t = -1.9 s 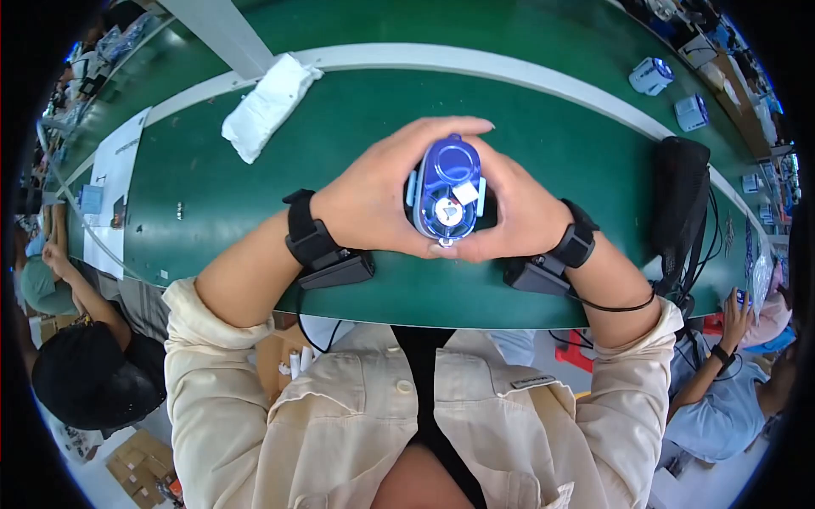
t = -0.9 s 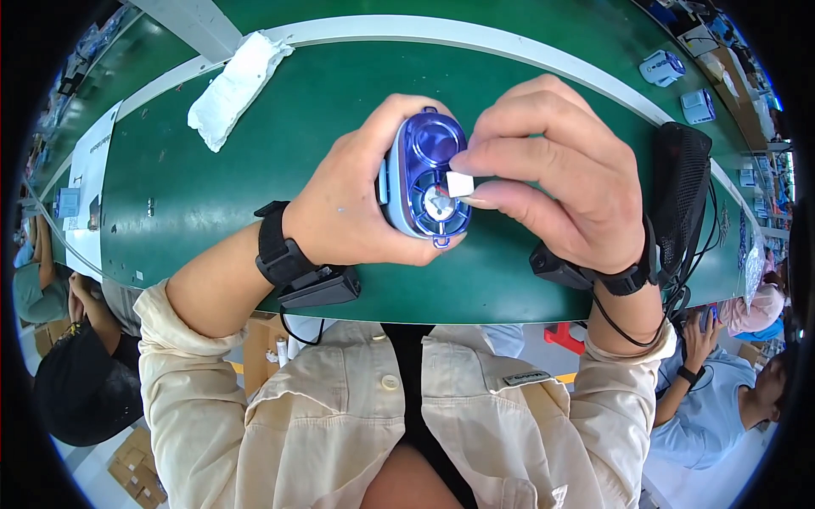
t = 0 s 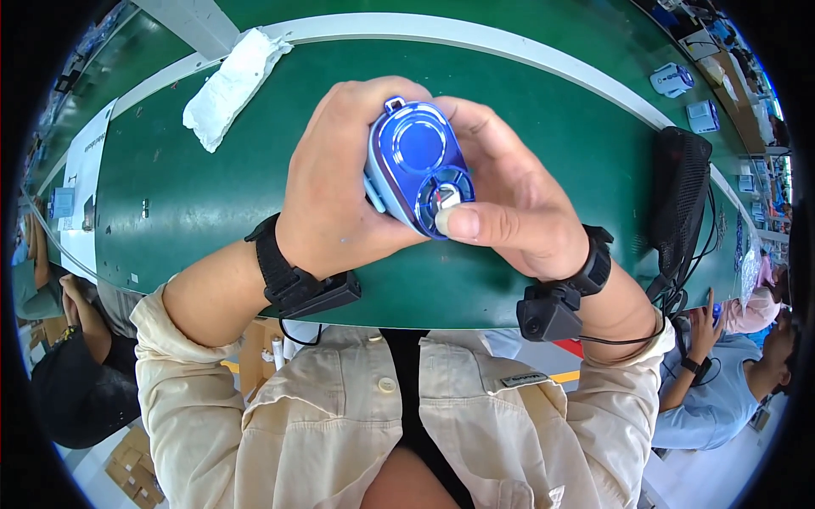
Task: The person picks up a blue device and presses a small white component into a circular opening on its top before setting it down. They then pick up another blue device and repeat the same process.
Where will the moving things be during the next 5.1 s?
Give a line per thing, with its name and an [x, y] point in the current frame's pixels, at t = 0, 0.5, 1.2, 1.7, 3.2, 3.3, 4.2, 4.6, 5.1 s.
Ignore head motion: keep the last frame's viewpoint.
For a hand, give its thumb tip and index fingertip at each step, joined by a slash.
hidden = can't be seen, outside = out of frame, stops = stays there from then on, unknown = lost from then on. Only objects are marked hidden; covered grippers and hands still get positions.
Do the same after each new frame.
blue device with glossy top: [418, 165] [425, 176] [422, 170] [413, 170] [450, 194] [427, 204] [423, 179] [416, 177] [425, 156]
left hand: [457, 208]/[418, 99] [457, 210]/[426, 106] [450, 203]/[426, 105] [443, 204]/[411, 102] [472, 227]/[483, 151] [451, 230]/[460, 149] [458, 239]/[435, 120] [450, 233]/[419, 120] [453, 221]/[415, 107]
right hand: [442, 218]/[423, 109] [448, 233]/[424, 109] [443, 203]/[420, 117] [436, 201]/[425, 113] [507, 206]/[462, 91] [477, 199]/[432, 90] [475, 159]/[420, 98] [464, 144]/[409, 98] [458, 131]/[407, 82]

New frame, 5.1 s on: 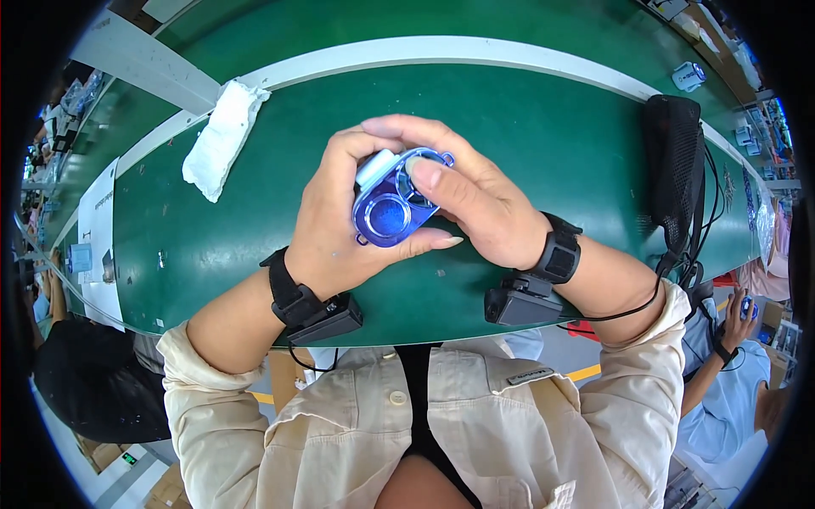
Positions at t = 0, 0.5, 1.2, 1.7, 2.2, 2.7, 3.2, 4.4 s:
blue device with glossy top: [399, 196] [142, 448] [520, 25] [533, 26] [554, 22] outside stops
left hand: [437, 248]/[384, 151] [458, 237]/[408, 142] [442, 178]/[400, 115] [442, 177]/[402, 119] [445, 177]/[406, 120] [443, 187]/[406, 128] [414, 190]/[385, 131] [427, 167]/[408, 179]
right hand: [418, 173]/[371, 130] [448, 154]/[413, 143] [582, 16]/[574, 14] [578, 18]/[613, 20] [589, 23]/[586, 27] [561, 37]/[570, 26] [443, 73]/[433, 67] [472, 53]/[480, 82]

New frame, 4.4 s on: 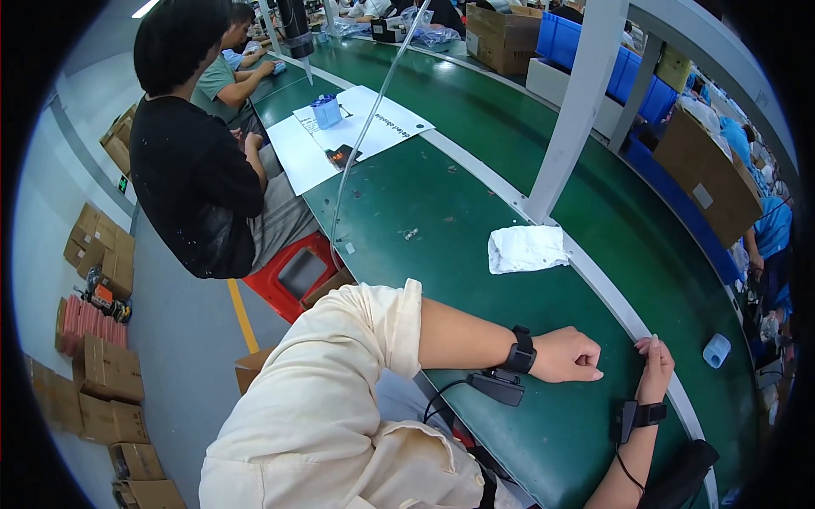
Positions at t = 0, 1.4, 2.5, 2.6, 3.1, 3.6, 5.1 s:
left hand: [598, 377]/[580, 373] [598, 381]/[590, 375] [597, 339]/[608, 326] [596, 327]/[611, 311] [576, 337]/[606, 339] [611, 314]/[581, 349] [607, 349]/[586, 362]
right hand: [657, 338]/[644, 355] [651, 345]/[638, 374] [667, 342]/[675, 330] [668, 342]/[676, 329] [665, 362]/[659, 356] [670, 343]/[650, 357] [636, 346]/[640, 325]

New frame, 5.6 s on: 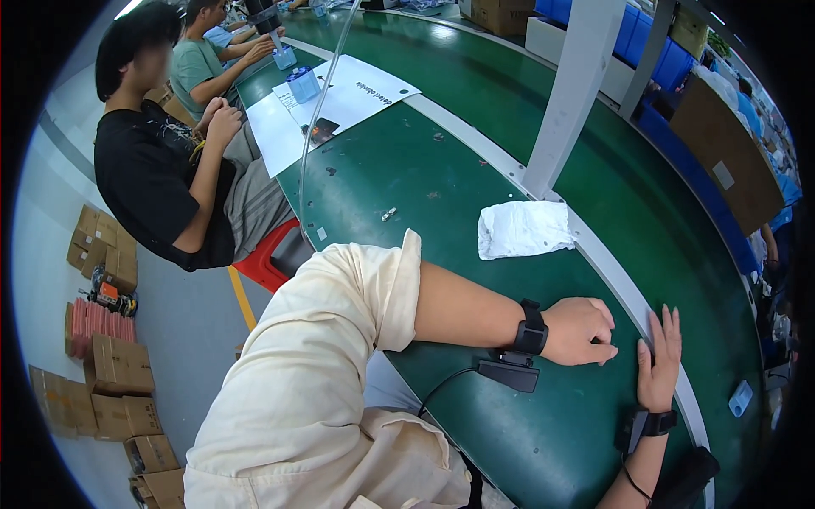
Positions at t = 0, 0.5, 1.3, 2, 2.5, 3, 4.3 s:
left hand: [611, 355]/[592, 360] [597, 341]/[587, 345] [598, 336]/[586, 339] [627, 334]/[623, 320] [663, 413]/[659, 376] [647, 392]/[650, 370] [638, 385]/[643, 374]
right hand: [647, 344]/[656, 314] [665, 325]/[670, 306] [681, 332]/[669, 318] [649, 322]/[644, 311] [667, 312]/[666, 298] [657, 306]/[656, 291] [641, 303]/[637, 293]

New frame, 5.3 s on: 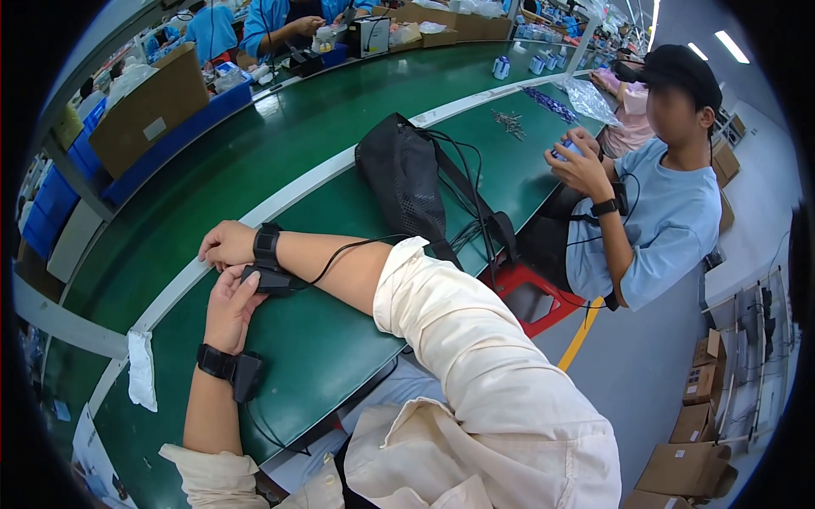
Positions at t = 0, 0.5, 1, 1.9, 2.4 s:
left hand: [252, 274]/[254, 265] [249, 278]/[251, 267] [131, 264]/[143, 255] [195, 286]/[185, 268] [198, 287]/[187, 268]
right hand: [209, 258]/[203, 259] [206, 261]/[201, 263] [261, 123]/[259, 122] [209, 240]/[209, 240] [211, 241]/[209, 239]

